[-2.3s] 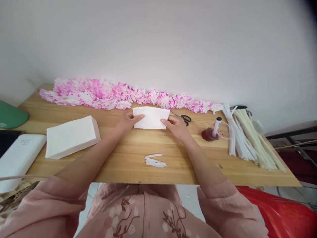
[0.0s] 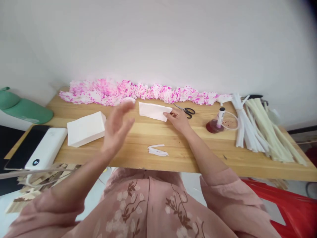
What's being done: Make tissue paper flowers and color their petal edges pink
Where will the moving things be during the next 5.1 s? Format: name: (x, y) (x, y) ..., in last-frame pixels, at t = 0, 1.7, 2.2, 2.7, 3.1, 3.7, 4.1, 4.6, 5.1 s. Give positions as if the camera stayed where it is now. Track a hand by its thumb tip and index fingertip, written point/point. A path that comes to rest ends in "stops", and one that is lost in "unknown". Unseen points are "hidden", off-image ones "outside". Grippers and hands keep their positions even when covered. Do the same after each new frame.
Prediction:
white tissue sheets: (155, 112) (154, 115) (155, 115) (154, 117) stops
white charging cable: (32, 172) hidden hidden (0, 16) (42, 91) (59, 112) outside (42, 103) (59, 110)

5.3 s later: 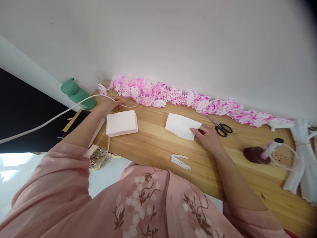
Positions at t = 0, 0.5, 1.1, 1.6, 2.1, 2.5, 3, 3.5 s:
white charging cable: (111, 99) (110, 119) stops
stack of white tissues: (122, 123) (124, 123) (131, 127) stops
pink-edged tissue flower: (103, 89) (103, 89) (103, 89) (103, 89) (103, 89) (105, 92) (119, 95) (136, 100)
left hand: (126, 101)/(123, 104) (115, 121)/(117, 113) (125, 134)/(130, 122) (116, 113)/(128, 104) unknown

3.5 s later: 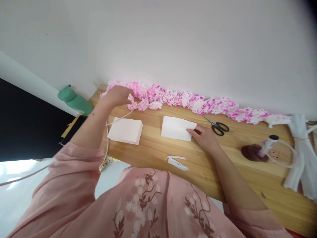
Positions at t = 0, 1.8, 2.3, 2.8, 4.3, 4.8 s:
pink-edged tissue flower: (131, 102) (145, 105) stops
left hand: (130, 100)/(132, 96) (116, 98)/(117, 97) (105, 97)/(104, 92) (107, 93)/(106, 85) (142, 104)/(143, 106) (151, 109)/(152, 102)

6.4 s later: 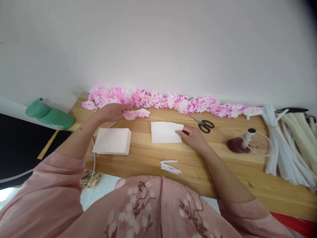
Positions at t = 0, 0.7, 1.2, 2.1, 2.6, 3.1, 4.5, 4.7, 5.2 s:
left hand: (122, 114)/(132, 107) (132, 110)/(133, 111) (136, 113)/(140, 105) (138, 114)/(144, 111) (157, 131)/(160, 124) (126, 110)/(128, 107) (136, 111)/(137, 104) (144, 115)/(143, 111) (112, 97)/(110, 96)

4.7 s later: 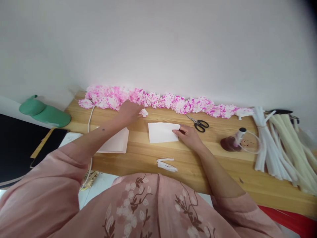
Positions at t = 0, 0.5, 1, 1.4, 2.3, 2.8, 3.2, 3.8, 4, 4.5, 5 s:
white tissue sheets: (163, 132) (164, 133) (164, 130) (165, 130) (166, 130) (166, 126) (167, 125) (166, 125) (166, 127) (166, 126) (167, 130)
left hand: (142, 114)/(141, 111) (110, 96)/(108, 95) (139, 123)/(141, 109) (160, 127)/(154, 115) (160, 129)/(157, 124) (161, 127)/(158, 124) (162, 129)/(161, 125) (161, 127)/(160, 124) (160, 126)/(160, 123) (161, 126)/(160, 122) (162, 129)/(161, 126)
right hand: (174, 131)/(173, 133) (174, 131)/(173, 133) (175, 129)/(175, 133) (174, 131)/(171, 131) (173, 131)/(172, 127) (190, 124)/(178, 116) (193, 124)/(181, 111) (175, 128)/(174, 122) (176, 127)/(175, 128) (186, 124)/(182, 114) (182, 127)/(178, 116)

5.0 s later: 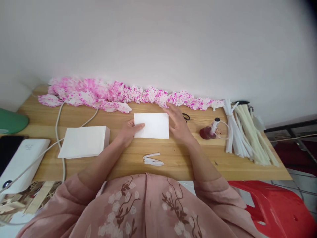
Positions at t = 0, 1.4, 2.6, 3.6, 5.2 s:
left hand: (146, 125)/(145, 121) (133, 139)/(132, 126) (102, 174)/(107, 164) (144, 140)/(144, 141) (135, 109)/(138, 105)
right hand: (166, 121)/(161, 110) (156, 135)/(156, 136) (159, 135)/(158, 135) (159, 139)/(156, 136) (188, 111)/(175, 104)

